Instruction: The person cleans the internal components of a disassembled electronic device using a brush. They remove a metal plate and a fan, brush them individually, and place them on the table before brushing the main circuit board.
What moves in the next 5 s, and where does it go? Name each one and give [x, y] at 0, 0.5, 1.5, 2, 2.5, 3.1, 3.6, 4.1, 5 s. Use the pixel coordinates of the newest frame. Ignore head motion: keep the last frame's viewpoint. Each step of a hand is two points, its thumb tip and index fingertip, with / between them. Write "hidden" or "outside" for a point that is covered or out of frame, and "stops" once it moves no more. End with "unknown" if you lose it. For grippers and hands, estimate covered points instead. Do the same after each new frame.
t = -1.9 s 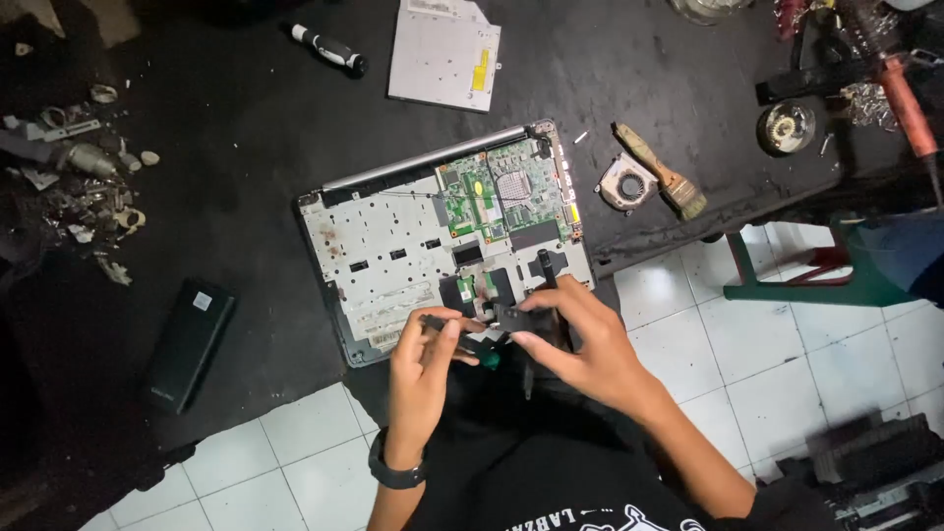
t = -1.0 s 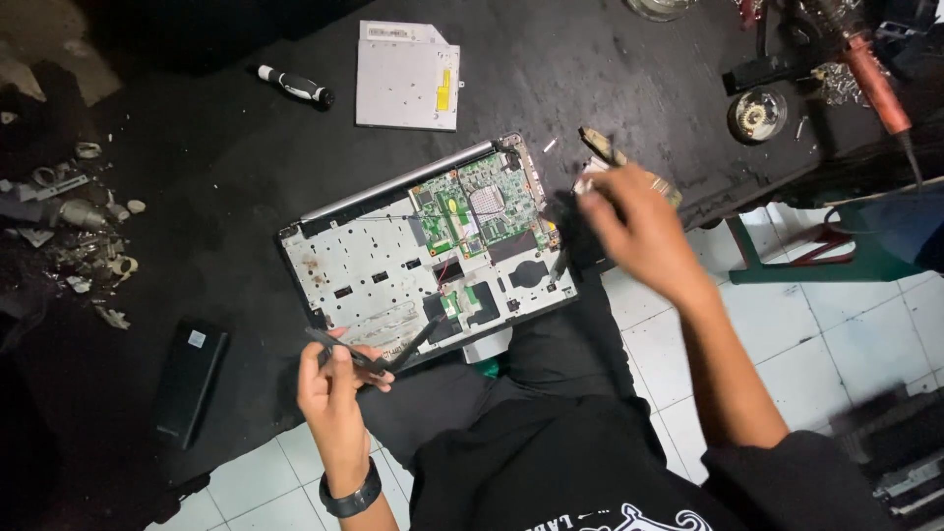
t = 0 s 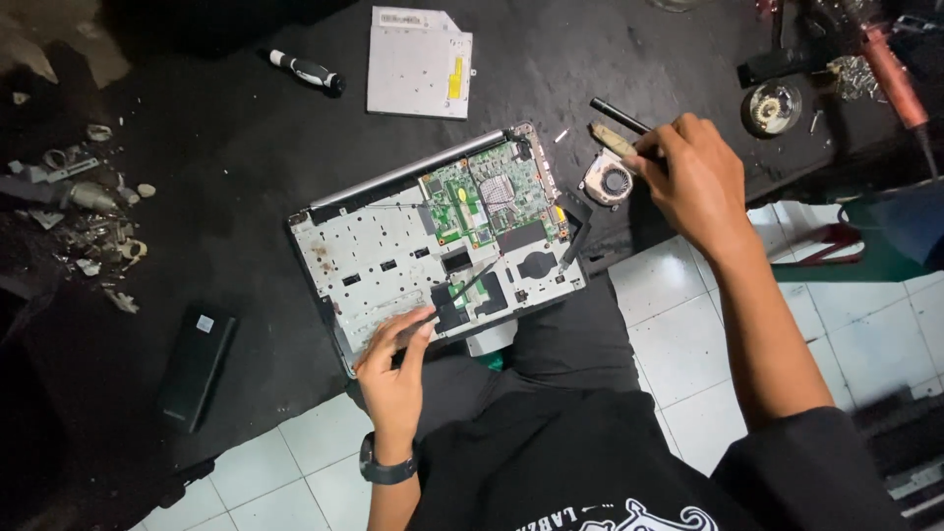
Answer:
wooden-handled paintbrush: [619, 146] [625, 202] [483, 284] [444, 296] [417, 286] [444, 289] [457, 316] [455, 307] [426, 319]
long thin black L-shaped speaker piece: [440, 307] [444, 292] [435, 297] [409, 293] [402, 282] [429, 299] [437, 332] [427, 325] [431, 325]
left hand: [427, 329]/[428, 313] [433, 303]/[436, 298] [429, 305]/[429, 300] [399, 303]/[398, 285] [421, 307]/[385, 274] [424, 311]/[414, 297] [429, 329]/[446, 331] [418, 342]/[429, 314] [451, 363]/[465, 367]
right hand: [630, 160]/[648, 148] [638, 191]/[641, 173] [500, 271]/[503, 271] [477, 278]/[472, 277] [445, 271]/[444, 264] [481, 254]/[477, 252] [466, 305]/[473, 311] [480, 284]/[485, 286] [447, 306]/[452, 303]

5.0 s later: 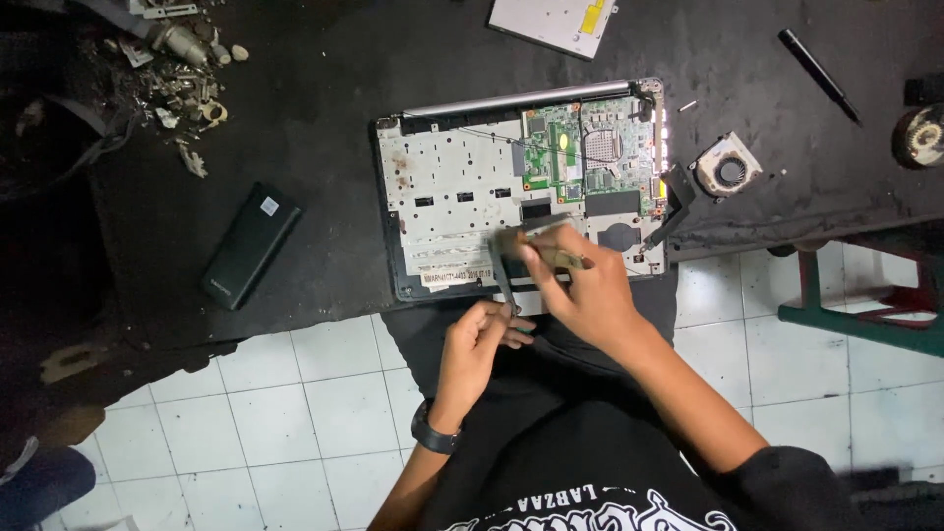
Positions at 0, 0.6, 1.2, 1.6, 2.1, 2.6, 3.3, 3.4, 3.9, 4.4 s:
wooden-handled paintbrush: [543, 252] [780, 212] [713, 197] [660, 245] [681, 270] [652, 269] [670, 264] [701, 270] [631, 287] [639, 277]
long thin black L-shaped speaker piece: [500, 268] [442, 235] stops
wide black L-shaped speaker piece: [679, 192] [679, 192] [682, 196] [622, 239] [555, 282] [572, 259] [562, 243] [562, 246] [572, 264] [560, 256]
left hand: [508, 312]/[520, 320] [458, 303]/[478, 305] [461, 296]/[468, 317] [573, 313]/[568, 266] [543, 267]/[566, 256] [544, 270]/[572, 257] [510, 261]/[545, 239] [506, 264]/[545, 241] [515, 277]/[556, 257] [526, 282]/[537, 275]
right hand: [528, 252]/[532, 251] [774, 193]/[757, 207] [685, 203]/[708, 193] [623, 244]/[649, 233] [723, 247]/[669, 256] [664, 257]/[640, 260] [689, 258]/[663, 251] [745, 252]/[697, 256] [600, 263]/[593, 250] [608, 255]/[599, 239]

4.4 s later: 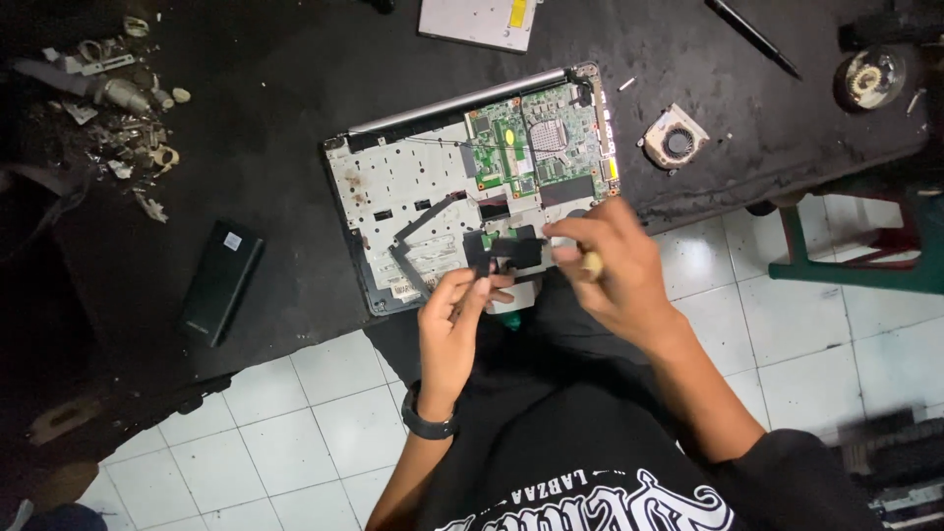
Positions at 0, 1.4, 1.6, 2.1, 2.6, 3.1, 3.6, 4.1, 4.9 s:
wooden-handled paintbrush: [588, 263] [565, 267] [588, 258] [563, 271] [578, 260] [575, 276] [618, 282] [631, 281] [638, 283]
wide black L-shaped speaker piece: [513, 252] [495, 248] [489, 235] [487, 230] [492, 257] [477, 246] [428, 216] [444, 210] [430, 196]
left hand: [486, 282]/[497, 274] [494, 284]/[495, 282] [485, 281]/[487, 282] [490, 291]/[480, 268] [488, 294]/[479, 264] [461, 282]/[460, 267] [409, 244]/[403, 235] [421, 237]/[411, 226] [389, 198]/[402, 183]
right hand: [556, 246]/[546, 231] [565, 246]/[563, 266] [599, 238]/[586, 254] [558, 253]/[556, 276] [587, 243]/[572, 261] [579, 250]/[572, 278] [624, 254]/[609, 286] [638, 253]/[625, 285] [647, 256]/[635, 284]

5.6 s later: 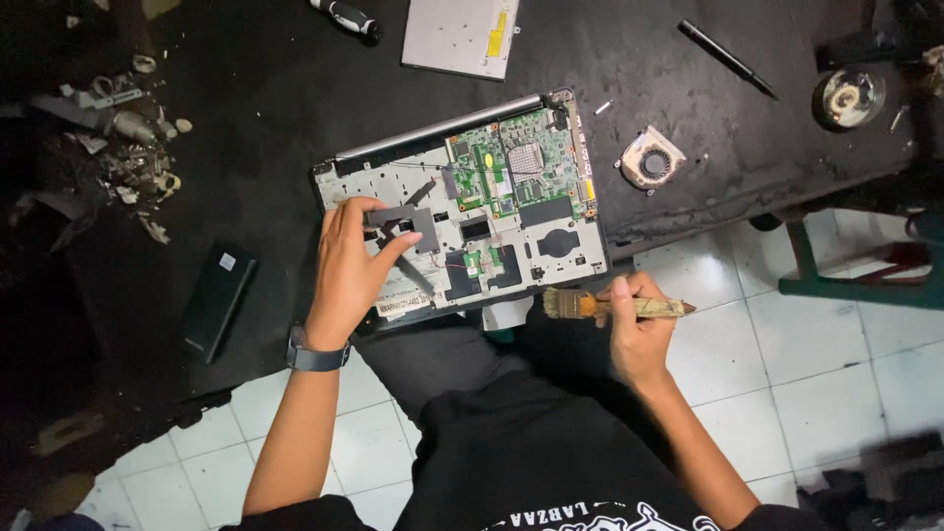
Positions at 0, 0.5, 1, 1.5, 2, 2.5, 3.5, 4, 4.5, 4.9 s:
wooden-handled paintbrush: [614, 305] [615, 306] [619, 304] [631, 301] [653, 306] [643, 305] [585, 329] stops
long thin black L-shaped speaker piece: [410, 271] [410, 271] [395, 278] [328, 208] [334, 122] [343, 132] stops
wide black L-shaped speaker piece: [406, 224] [407, 218] [401, 218] [282, 140] [263, 110] [293, 115] stops
left hand: [416, 237]/[383, 212] [422, 235]/[394, 205] [415, 235]/[398, 220] [306, 147]/[306, 161] [268, 97]/[280, 109] [317, 141]/[260, 83] [525, 181]/[516, 173] [506, 186]/[493, 175] [522, 158]/[515, 159] [464, 149]/[467, 131]
right hand: [621, 279]/[612, 308] [622, 280]/[615, 309] [630, 278]/[621, 305] [642, 276]/[631, 299] [666, 284]/[656, 305] [654, 282]/[648, 304] [589, 300]/[591, 331] [589, 300]/[592, 334] [586, 301]/[591, 334] [593, 300]/[596, 334]

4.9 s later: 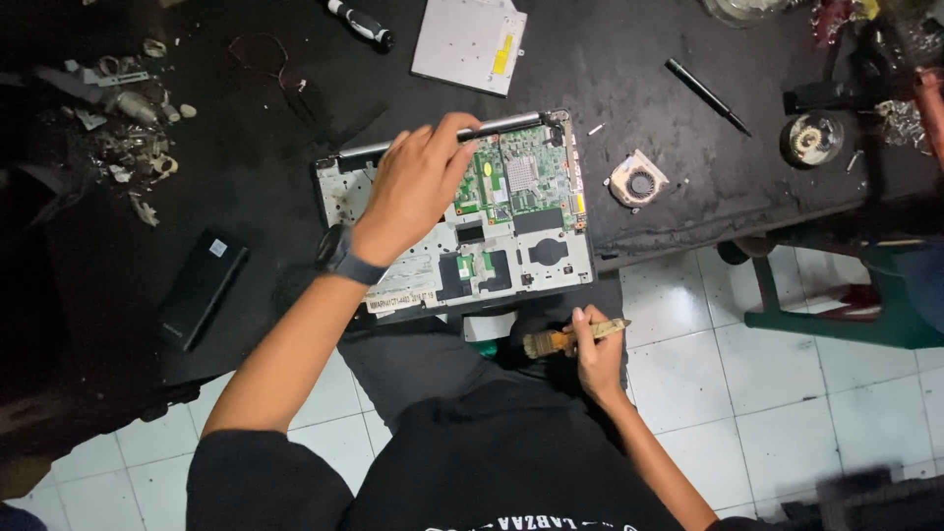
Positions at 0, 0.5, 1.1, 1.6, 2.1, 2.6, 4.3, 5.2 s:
wooden-handled paintbrush: [572, 338] [566, 339] [566, 342] [565, 343] [562, 343] [563, 340] [541, 333] [666, 78]
left hand: [472, 150]/[475, 134] [421, 253]/[433, 213] [506, 215]/[497, 208] [498, 218]/[494, 202] [504, 216]/[496, 211] [489, 220]/[488, 218] [199, 56]/[165, 29] [475, 234]/[458, 172]
right hand: [578, 309]/[579, 343] [575, 310]/[573, 341] [574, 310]/[572, 343] [575, 311]/[575, 343] [572, 311]/[570, 342] [571, 310]/[568, 341] [577, 310]/[586, 339] [717, 140]/[744, 133]

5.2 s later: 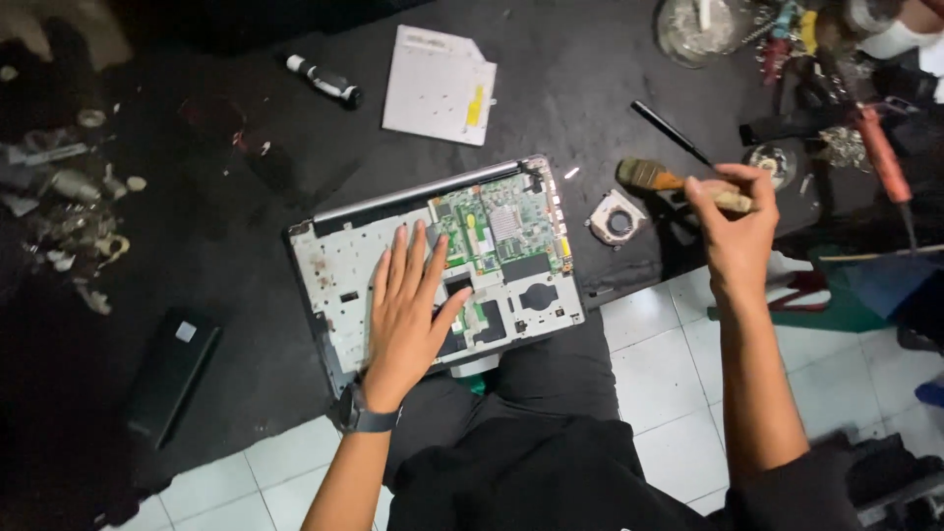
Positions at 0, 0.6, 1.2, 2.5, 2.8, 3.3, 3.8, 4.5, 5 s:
wooden-handled paintbrush: [683, 184] [698, 168] [669, 184] stops
slim black screwdriver: [671, 133] [671, 133] [646, 128] [567, 219] [542, 237] [552, 230] [546, 233] stops
right hand: [692, 182]/[716, 175] [723, 173]/[738, 169] [667, 140]/[677, 137] [554, 236]/[595, 196] [536, 245]/[562, 217] [542, 247]/[571, 223] [535, 242]/[569, 217] [527, 246]/[556, 222] [531, 246]/[560, 229]

